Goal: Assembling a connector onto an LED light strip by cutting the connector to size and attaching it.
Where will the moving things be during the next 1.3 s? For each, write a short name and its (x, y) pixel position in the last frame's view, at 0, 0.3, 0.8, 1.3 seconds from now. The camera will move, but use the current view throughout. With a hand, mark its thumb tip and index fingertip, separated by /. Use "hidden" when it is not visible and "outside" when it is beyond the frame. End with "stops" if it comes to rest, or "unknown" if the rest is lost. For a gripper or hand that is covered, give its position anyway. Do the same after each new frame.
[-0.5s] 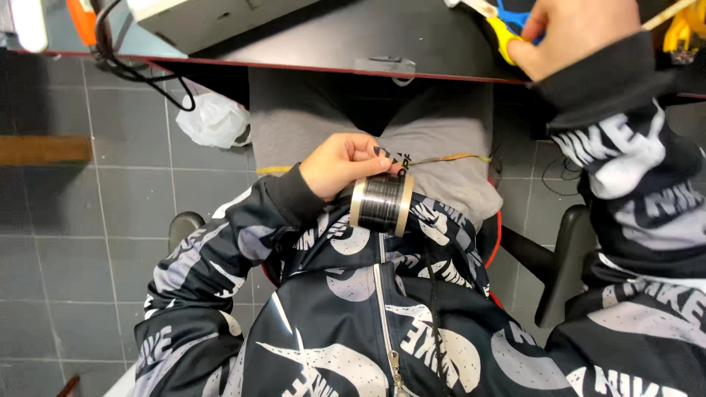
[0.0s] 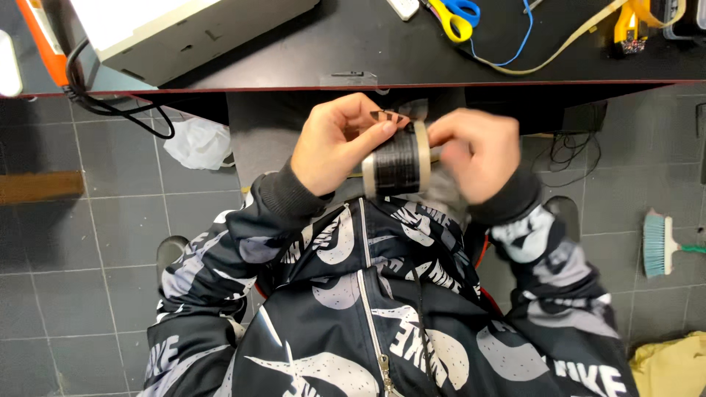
spool of silver wire with printed tape end: (396, 161) (403, 146) (413, 126) (433, 133)
left hand: (399, 126)/(394, 129) (417, 122)/(404, 119) (417, 87)/(398, 99) (445, 81)/(426, 83)
right hand: (442, 144)/(430, 142) (402, 164)/(416, 152) (416, 142)/(431, 144) (445, 125)/(474, 104)

